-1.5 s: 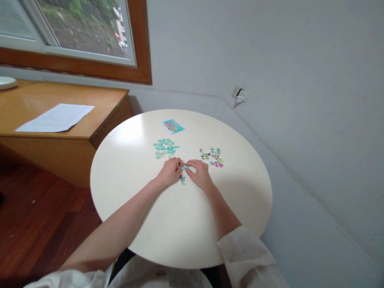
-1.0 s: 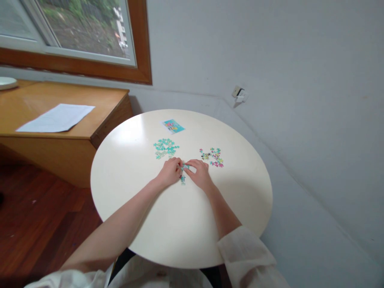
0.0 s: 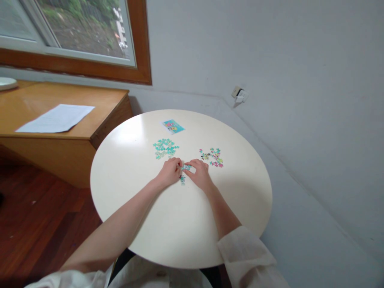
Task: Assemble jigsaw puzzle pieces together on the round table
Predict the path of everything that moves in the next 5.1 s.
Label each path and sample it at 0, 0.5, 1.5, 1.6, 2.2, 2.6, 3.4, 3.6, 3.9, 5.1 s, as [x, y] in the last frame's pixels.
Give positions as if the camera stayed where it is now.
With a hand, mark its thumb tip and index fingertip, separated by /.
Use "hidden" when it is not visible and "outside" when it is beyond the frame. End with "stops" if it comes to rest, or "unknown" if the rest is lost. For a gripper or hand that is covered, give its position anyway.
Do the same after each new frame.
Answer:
teal joined puzzle section: [187, 168] [188, 167] [187, 170] [188, 172] [188, 188] stops
small teal and dark puzzle section: [183, 180] [183, 180] [174, 178] [171, 178] [165, 180] stops
left hand: [176, 170]/[182, 169] [174, 169]/[180, 168] [172, 189]/[178, 183] [166, 189]/[174, 183] [177, 205]/[182, 190] [189, 217]/[189, 194] [189, 218]/[189, 196] stops
right hand: [184, 169]/[184, 165] [184, 168]/[185, 165] [184, 171]/[185, 168] [185, 174]/[186, 172] [194, 187]/[188, 181] [191, 198]/[185, 188] [191, 196]/[184, 189] stops

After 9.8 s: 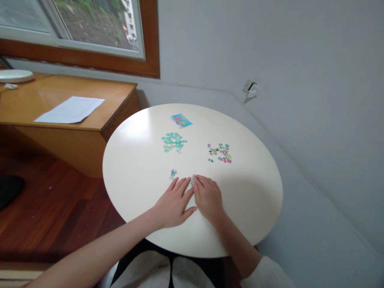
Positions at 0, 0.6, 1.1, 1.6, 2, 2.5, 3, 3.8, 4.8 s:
teal joined puzzle section: [193, 181] [193, 180] [192, 179] [191, 176] [191, 168] [189, 159] [190, 161] stops
small teal and dark puzzle section: [173, 174] [173, 174] [173, 174] [175, 173] [178, 174] [180, 175] [189, 174] stops
left hand: [196, 208]/[195, 187] [195, 208]/[196, 186] [184, 192]/[186, 183] [182, 191]/[181, 179] [183, 192]/[183, 180] [186, 192]/[187, 181] [193, 186]/[195, 184] [186, 158]/[191, 159] [189, 164]/[192, 161]
right hand: [194, 183]/[192, 177] [199, 182]/[194, 175] [192, 185]/[187, 180] [192, 185]/[187, 177] [193, 176]/[188, 170] [191, 164]/[185, 161] [195, 162]/[187, 164] [195, 164]/[192, 159] [195, 165]/[192, 161]

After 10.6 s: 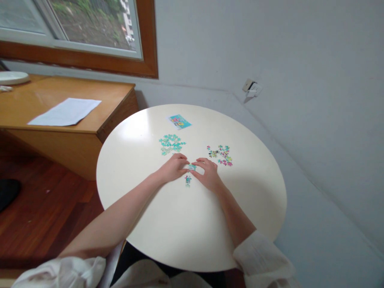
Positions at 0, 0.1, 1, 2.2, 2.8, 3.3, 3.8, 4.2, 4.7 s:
right hand: [191, 170]/[191, 165] [191, 170]/[191, 165] [193, 166]/[191, 162] [209, 164]/[204, 160] [213, 163]/[212, 160] [214, 163]/[213, 162] [208, 163]/[207, 155] [209, 162]/[206, 158] [210, 162]/[210, 154]

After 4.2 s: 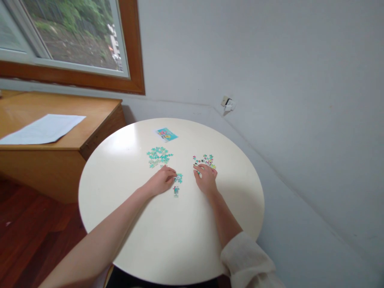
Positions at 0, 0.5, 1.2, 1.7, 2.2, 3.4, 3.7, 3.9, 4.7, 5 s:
single multicolored puzzle piece: hidden hidden hidden hidden [202, 164] [205, 160] [203, 162] [200, 164] [182, 173] [181, 173]
right hand: [196, 171]/[193, 168] [197, 171]/[196, 163] [194, 170]/[196, 162] [200, 169]/[195, 165] [198, 169]/[195, 165] [206, 164]/[204, 159] [203, 165]/[204, 163] [198, 166]/[199, 163] [183, 171]/[183, 170] [182, 173]/[181, 172]

